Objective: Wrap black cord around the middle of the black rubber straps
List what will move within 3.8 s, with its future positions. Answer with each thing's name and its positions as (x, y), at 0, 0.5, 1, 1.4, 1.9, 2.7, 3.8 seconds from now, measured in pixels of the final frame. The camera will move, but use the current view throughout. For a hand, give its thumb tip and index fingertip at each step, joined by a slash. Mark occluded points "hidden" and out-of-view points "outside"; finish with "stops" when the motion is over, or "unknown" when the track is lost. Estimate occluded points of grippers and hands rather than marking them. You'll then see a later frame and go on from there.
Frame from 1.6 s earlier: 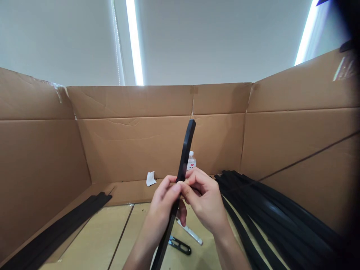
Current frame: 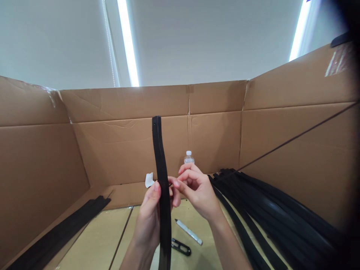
black rubber strap bundle: (165, 199) (140, 198) (141, 205) (183, 213) (187, 246) (180, 251) (175, 241)
black cord: (263, 156) (238, 168) (237, 155) (255, 147) (233, 168) (195, 205) (191, 206)
left hand: (160, 183)/(174, 187) (134, 178)/(146, 187) (123, 183)/(138, 185) (161, 192)/(159, 197) (155, 220)/(155, 218) (158, 236)/(149, 236) (149, 227)/(153, 236)
right hand: (174, 181)/(176, 187) (181, 189)/(182, 191) (148, 244)/(141, 255) (192, 221)/(188, 238) (186, 243)/(188, 266) (184, 254)/outside (193, 254)/(187, 239)

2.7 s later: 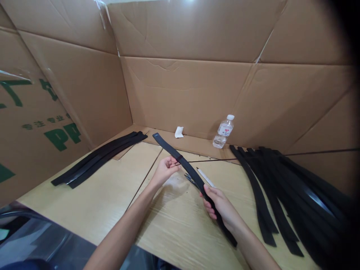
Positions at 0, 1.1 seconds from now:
left hand: (184, 167)/(176, 165) (178, 159)/(179, 166)
right hand: (203, 185)/(200, 195) (209, 188)/(205, 179)

